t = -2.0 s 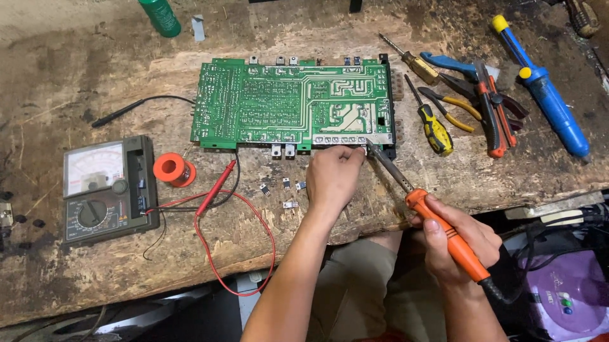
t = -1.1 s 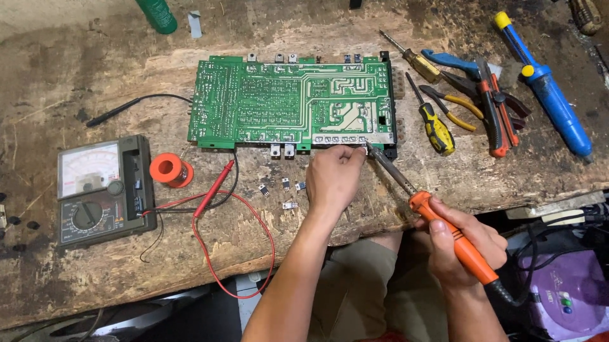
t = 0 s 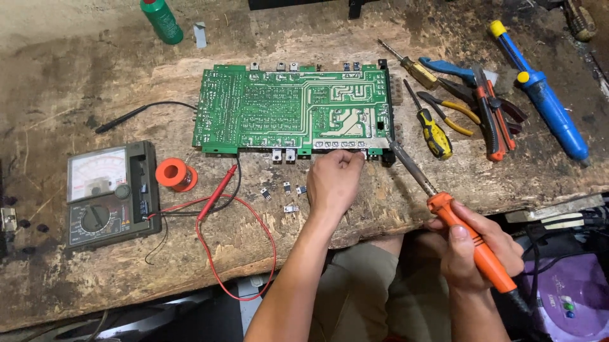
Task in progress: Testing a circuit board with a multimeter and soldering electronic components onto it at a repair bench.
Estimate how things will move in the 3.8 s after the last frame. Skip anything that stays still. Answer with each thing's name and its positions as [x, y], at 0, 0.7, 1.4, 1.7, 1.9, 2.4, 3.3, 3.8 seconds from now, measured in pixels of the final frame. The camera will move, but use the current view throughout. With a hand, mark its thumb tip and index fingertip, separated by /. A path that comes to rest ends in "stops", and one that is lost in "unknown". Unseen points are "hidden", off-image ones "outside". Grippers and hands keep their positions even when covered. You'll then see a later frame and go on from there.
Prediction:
orange soldering iron: [451, 217] [460, 224] [461, 220] [440, 216] [444, 215] [429, 214] [425, 214] [416, 217]
orange solder wire spool: [176, 175] [176, 175] [140, 178] [311, 131] [334, 141] [342, 156] stops
left hand: [359, 156]/[362, 166] [356, 160]/[356, 162] [154, 174]/[133, 153] [325, 126]/[324, 118] [349, 129]/[346, 130] [340, 142]/[346, 143] stops
right hand: [458, 223]/[460, 204] [469, 237]/[469, 211] [468, 221]/[446, 210] [449, 224]/[450, 204] [453, 224]/[453, 207] [439, 221]/[440, 207] [433, 225]/[433, 209] [412, 226]/[410, 210]

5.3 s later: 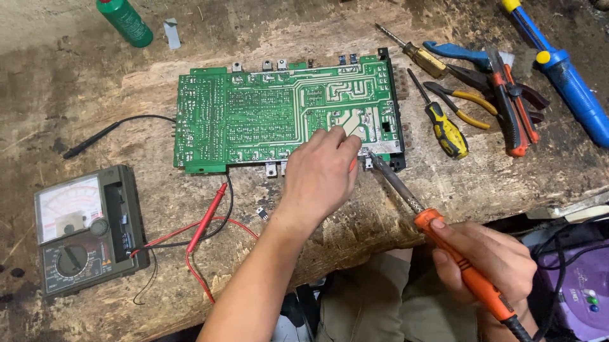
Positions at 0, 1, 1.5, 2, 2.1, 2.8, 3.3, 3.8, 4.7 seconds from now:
orange soldering iron: [442, 235] [447, 237] [441, 234] [450, 225] [455, 222] [458, 225] [453, 222] [458, 219] [460, 217]
orange solder wire spool: [353, 165] [350, 159] [348, 159] stops
left hand: [350, 153]/[354, 148] [349, 151]/[352, 142] [347, 151]/[352, 143] [347, 151]/[351, 140] stops
right hand: [443, 246]/[440, 230] [450, 251]/[449, 233] [445, 245]/[440, 230] [455, 233]/[454, 217] [458, 230]/[456, 213] [467, 230]/[463, 215] [461, 230]/[457, 212] [468, 225]/[464, 213] [465, 229]/[462, 212]

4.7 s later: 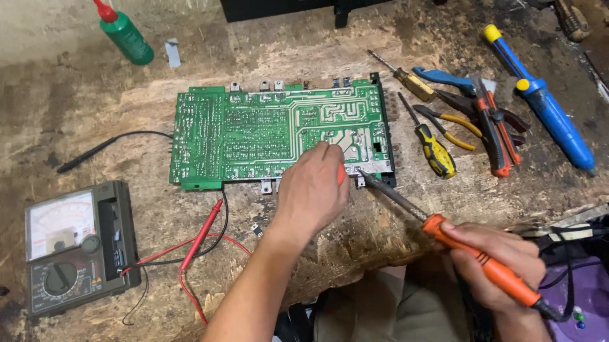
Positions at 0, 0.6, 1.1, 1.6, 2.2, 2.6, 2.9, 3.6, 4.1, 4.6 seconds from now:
orange soldering iron: [450, 237] [448, 244] [443, 243] [443, 243] [442, 242] [444, 240] [447, 239] [455, 249] [492, 219] [507, 201]
orange solder wire spool: [341, 175] [340, 174] [340, 175] [340, 175] [339, 174] [341, 174] [340, 173] [341, 177] [228, 162] [170, 205]
left hand: [337, 168]/[343, 159] [342, 169]/[343, 153] [343, 169]/[344, 155] [341, 170]/[342, 153] [341, 169]/[341, 151] [340, 171]/[342, 153] [341, 171]/[342, 157] [340, 171]/[341, 155] [235, 161]/[233, 158] [185, 217]/[147, 192]
right hand: [455, 248]/[452, 231] [446, 258]/[449, 238] [447, 255]/[446, 238] [448, 254]/[446, 236] [447, 253]/[446, 234] [447, 251]/[445, 233] [449, 249]/[446, 232] [460, 254]/[457, 237] [497, 216]/[475, 227] [505, 224]/[502, 199]

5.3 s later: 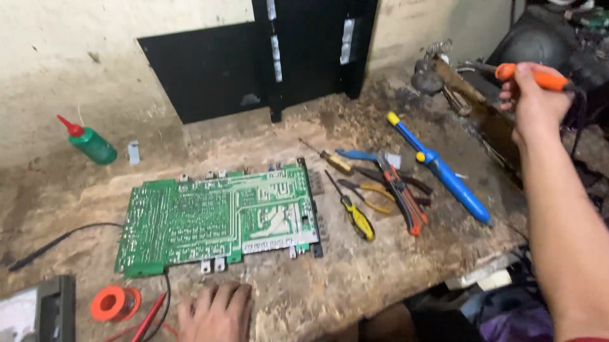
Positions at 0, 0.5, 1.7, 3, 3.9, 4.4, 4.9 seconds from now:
orange soldering iron: [516, 73] [465, 57] hidden hidden hidden hidden hidden
orange solder wire spool: [115, 304] [115, 304] [115, 304] [115, 304] [115, 304] [117, 296] [65, 313]
left hand: [247, 308]/[246, 291] [235, 303]/[235, 294] [280, 265]/[275, 258] [280, 261]/[279, 255] [284, 274]/[266, 267] [129, 305]/[98, 294] [53, 319]/[26, 309]
right hand: [519, 65]/[525, 68] [478, 48]/[454, 62] [310, 273]/[309, 238] [311, 268]/[306, 238] [315, 274]/[316, 236] unknown

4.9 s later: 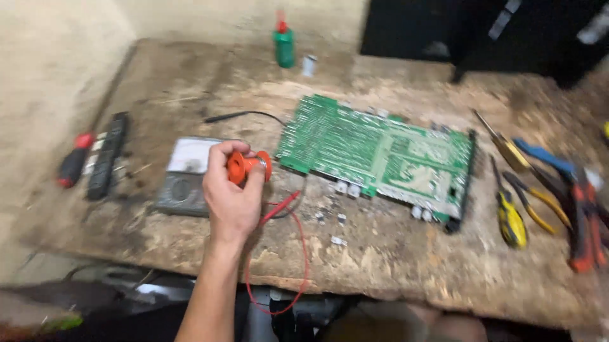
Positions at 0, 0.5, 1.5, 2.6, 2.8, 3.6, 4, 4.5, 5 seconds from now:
orange soldering iron: hidden [471, 225] [493, 296] [489, 294] [488, 294] [490, 293] [489, 293] [497, 298] [560, 238]
orange solder wire spool: [247, 167] [421, 229] [397, 201] [400, 207] [399, 207] [401, 208] [403, 209] [392, 182] [400, 200]
left hand: [257, 165]/[246, 149] [436, 230]/[433, 225] [397, 195]/[410, 189] [407, 197]/[411, 194] [407, 197]/[413, 191] [409, 200]/[415, 191] [408, 197]/[414, 196] [394, 180]/[402, 160] [406, 198]/[411, 190]
right hand: [606, 145]/[606, 125] [452, 238]/[463, 233] [505, 309]/[504, 292] [504, 308]/[502, 292] [502, 309]/[503, 294] [506, 310]/[504, 292] [503, 309]/[504, 292] [512, 312]/[509, 294] [586, 238]/[571, 230]

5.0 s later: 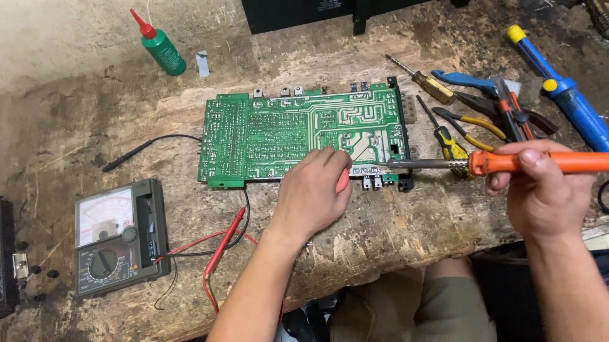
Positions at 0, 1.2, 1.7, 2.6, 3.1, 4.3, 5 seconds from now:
orange soldering iron: [500, 162] [477, 146] [478, 146] [475, 146] [473, 147] [482, 155] [480, 170]
orange solder wire spool: [343, 181] [348, 185] [333, 170] [312, 160] stops
left hand: [347, 177]/[350, 166] [352, 181]/[354, 167] [328, 158]/[337, 150] [367, 193]/[368, 192] stops
right hand: [522, 155]/[506, 150] [497, 128]/[478, 135] [498, 127]/[478, 136] [495, 129]/[481, 135] [493, 129]/[480, 137] [505, 140]/[489, 144] [503, 161]/[490, 156]

